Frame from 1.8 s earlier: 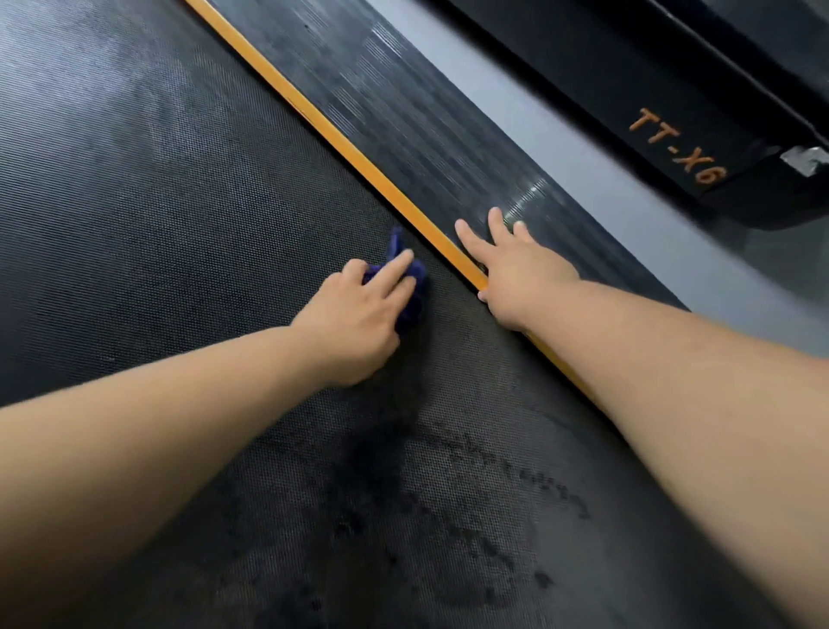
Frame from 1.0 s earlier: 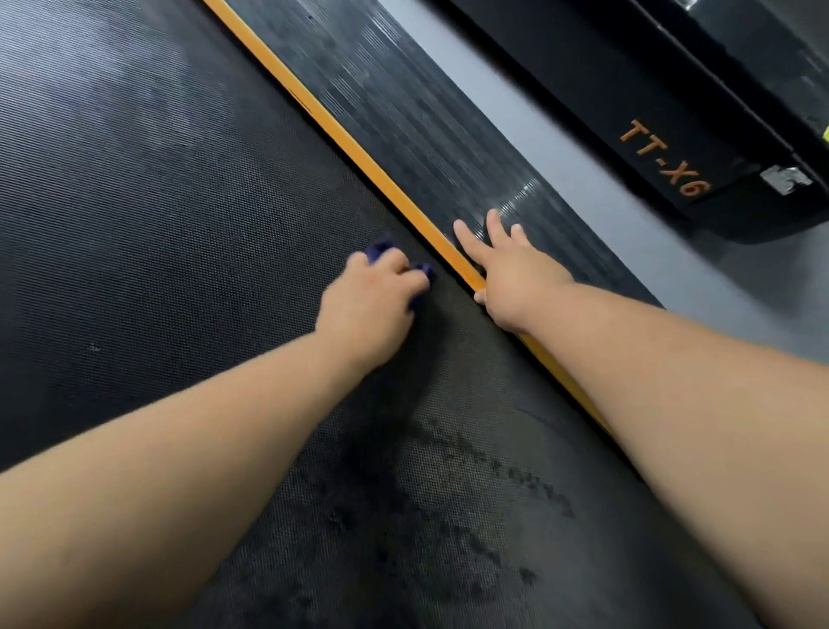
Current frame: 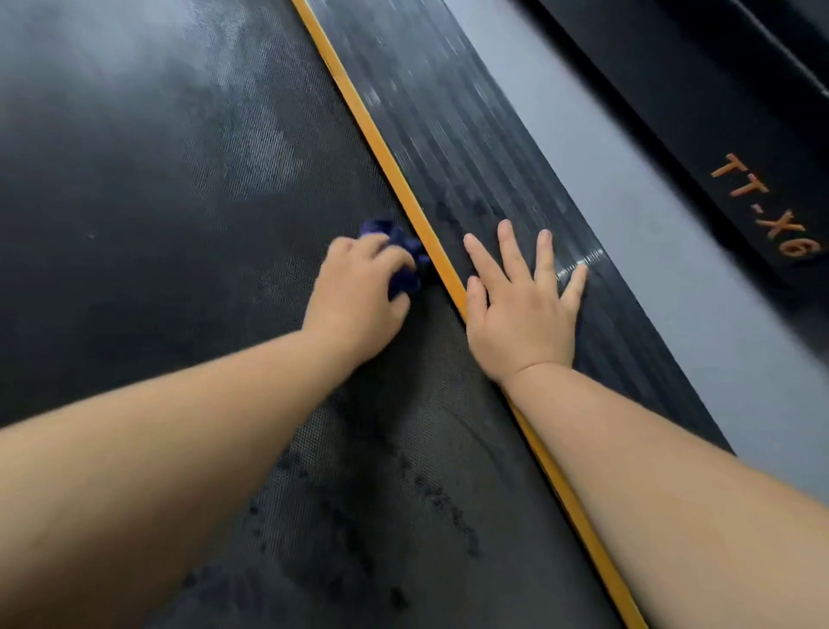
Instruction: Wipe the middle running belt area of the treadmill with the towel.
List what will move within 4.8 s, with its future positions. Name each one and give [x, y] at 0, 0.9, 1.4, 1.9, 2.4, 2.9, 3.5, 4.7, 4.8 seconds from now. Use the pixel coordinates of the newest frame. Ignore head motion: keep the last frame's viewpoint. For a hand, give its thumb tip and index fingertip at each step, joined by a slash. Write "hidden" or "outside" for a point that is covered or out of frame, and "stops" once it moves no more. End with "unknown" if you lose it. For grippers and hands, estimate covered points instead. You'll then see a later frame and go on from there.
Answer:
dark blue towel: [398, 255] [369, 217] [390, 219] [344, 233] [280, 239] [281, 252] [314, 375] [244, 316] [223, 345]
left hand: [399, 295]/[402, 263] [392, 247]/[367, 210] [392, 237]/[386, 204] [345, 256]/[340, 226] [278, 262]/[269, 234] [284, 275]/[275, 245] [310, 423]/[325, 369] [163, 510]/[101, 396] [162, 508]/[99, 396]
right hand: [475, 277]/[472, 232] [475, 280]/[473, 235] [475, 284]/[472, 238] [477, 285]/[473, 239] [476, 284]/[475, 238] [476, 284]/[476, 236] [350, 361]/[334, 306] [288, 335]/[256, 280] [230, 393]/[224, 347]

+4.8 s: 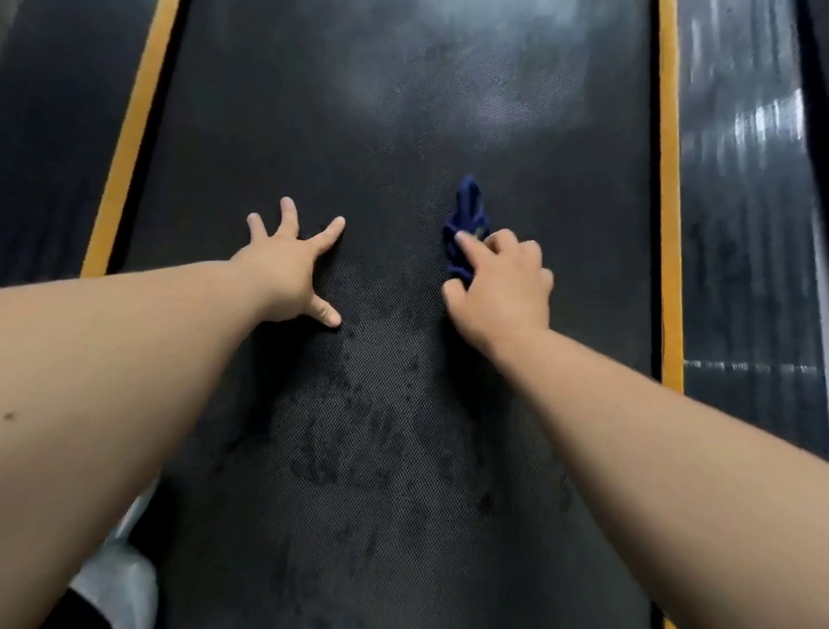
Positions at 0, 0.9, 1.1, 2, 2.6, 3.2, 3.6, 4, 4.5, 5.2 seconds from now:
dark blue towel: [466, 231] [400, 247] [384, 331] [389, 234] [472, 213] [301, 250] [282, 248] [271, 228] [198, 248] [185, 282]
left hand: [341, 325]/[343, 213] [340, 316]/[342, 204] [343, 316]/[346, 204] [332, 286]/[317, 196] [280, 290]/[255, 213] [198, 272]/[178, 224] [123, 253]/[132, 204] [100, 252]/[116, 211] [230, 276]/[237, 243] [178, 300]/[181, 279]
right hand: [451, 271]/[459, 233] [399, 266]/[396, 235] [391, 370]/[384, 324] [396, 256]/[374, 227] [459, 234]/[460, 220] [307, 283]/[300, 269] [290, 278]/[284, 263] [274, 258]/[273, 254] [280, 283]/[282, 250] [280, 299]/[280, 263]

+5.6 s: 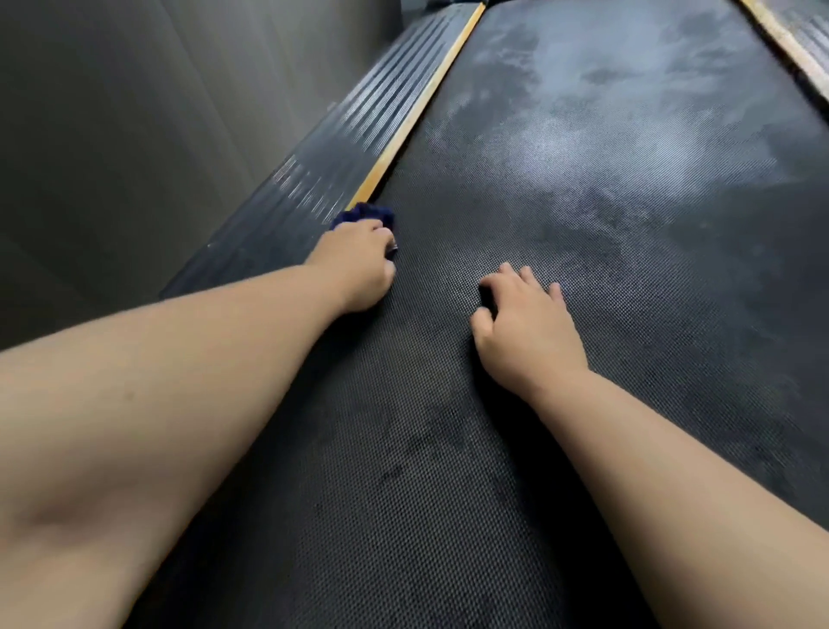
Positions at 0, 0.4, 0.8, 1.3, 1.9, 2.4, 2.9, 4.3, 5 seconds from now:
dark blue towel: [368, 220] [358, 269] [342, 331] [325, 374] [274, 425] [309, 352] [287, 382] [328, 403] [434, 349]
left hand: [392, 255]/[395, 245] [369, 294]/[360, 275] [309, 367]/[355, 339] [319, 410]/[344, 360] [279, 438]/[283, 374] [140, 458]/[185, 412] [147, 455]/[187, 412] [244, 458]/[268, 427] [306, 428]/[302, 406]
right hand: [480, 305]/[480, 283] [481, 303]/[480, 282] [481, 306]/[482, 282] [481, 311]/[481, 285] [367, 331]/[345, 322] [313, 368]/[314, 339] [280, 392]/[291, 376] [344, 421]/[340, 400] [454, 352]/[440, 333]

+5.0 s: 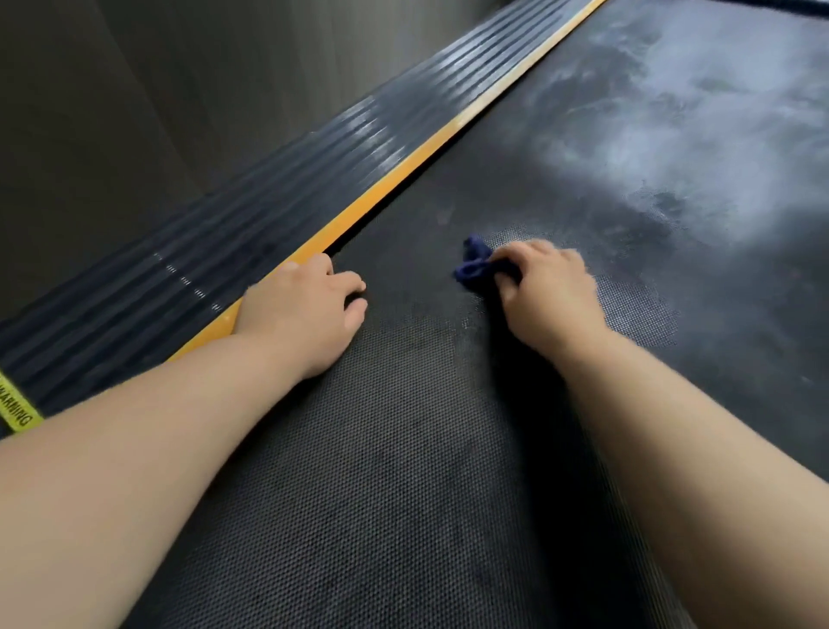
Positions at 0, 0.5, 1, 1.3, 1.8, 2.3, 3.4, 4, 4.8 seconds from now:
dark blue towel: [479, 265] [562, 242] [605, 261] [544, 304] [595, 287] [683, 297] [712, 232] [632, 306] [828, 461]
left hand: [365, 286]/[361, 275] [396, 284]/[387, 244] [446, 284]/[443, 273] [448, 280]/[451, 261] [448, 277]/[454, 259] [510, 297]/[521, 274] [539, 215]/[558, 210] [544, 239]/[560, 219] [553, 312]/[575, 289]
right hand: [496, 269]/[488, 254] [574, 250]/[570, 239] [617, 274]/[608, 263] [570, 319]/[553, 300] [615, 306]/[604, 286] [703, 320]/[691, 301] [718, 251]/[706, 231] [640, 344]/[628, 309] outside/[826, 460]

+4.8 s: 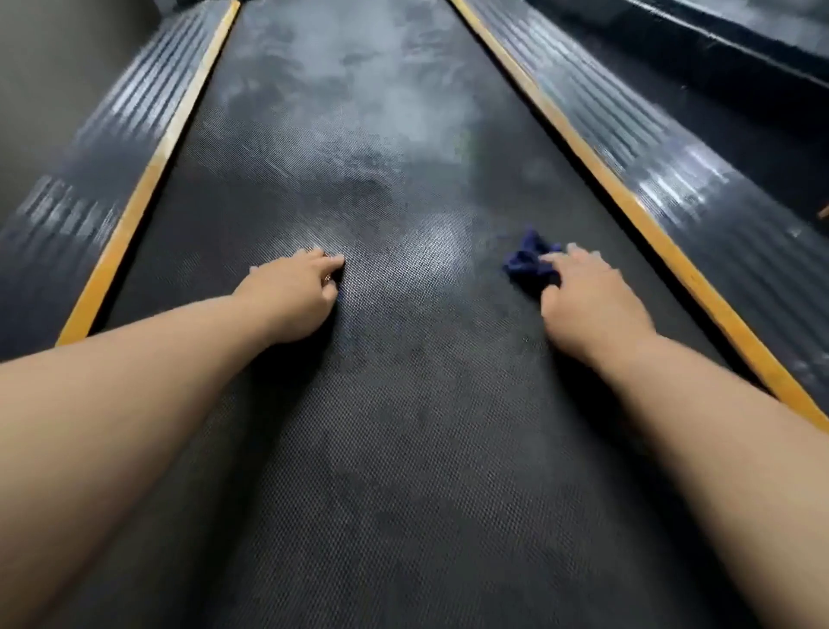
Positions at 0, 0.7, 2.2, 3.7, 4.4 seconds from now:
dark blue towel: [534, 262] [546, 316] [535, 344] [546, 310] [616, 272]
left hand: [334, 280]/[342, 254] [580, 364]/[593, 290] [559, 403]/[584, 345] [564, 218]/[558, 257] [564, 228]/[540, 191]
right hand: [553, 291]/[535, 263] [675, 278]/[652, 258] [699, 324]/[687, 260] [626, 306]/[606, 250] [703, 209]/[652, 231]

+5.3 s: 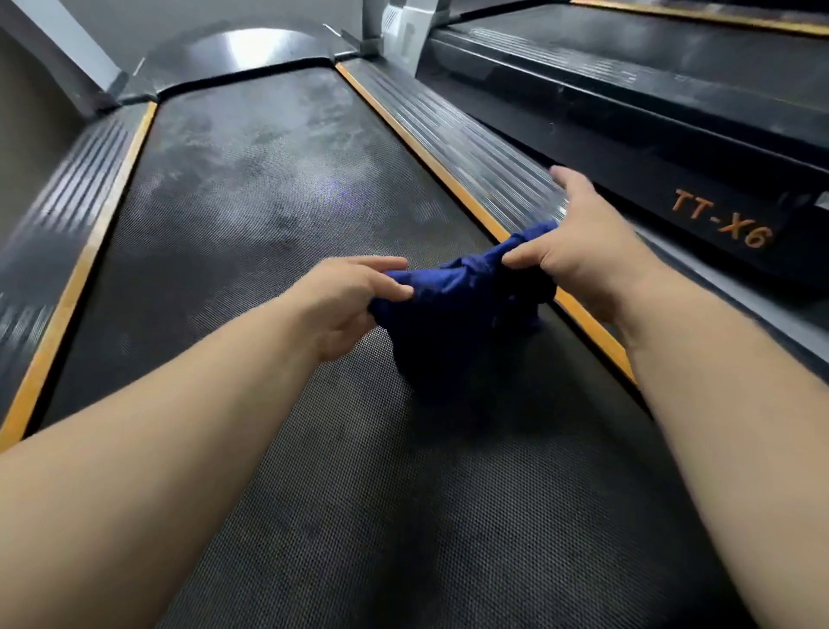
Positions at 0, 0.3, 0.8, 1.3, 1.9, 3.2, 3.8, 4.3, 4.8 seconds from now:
dark blue towel: [460, 309] [425, 291] [429, 301] [461, 335] [471, 334] [445, 300] [439, 286] [448, 285] [442, 266]
left hand: [410, 297]/[416, 267] [404, 237]/[401, 225] [380, 224]/[369, 229] [385, 258]/[408, 253] [393, 342]/[388, 305] [392, 341]/[388, 304] [411, 342]/[389, 307] [419, 329]/[386, 284] [422, 324]/[385, 267]
right hand: [508, 260]/[534, 182] [468, 312]/[428, 261] [468, 256]/[467, 246] [450, 325]/[452, 315] [442, 342]/[456, 327] [446, 301]/[436, 299] [440, 287]/[432, 277] [455, 277]/[437, 270] [455, 260]/[441, 256]

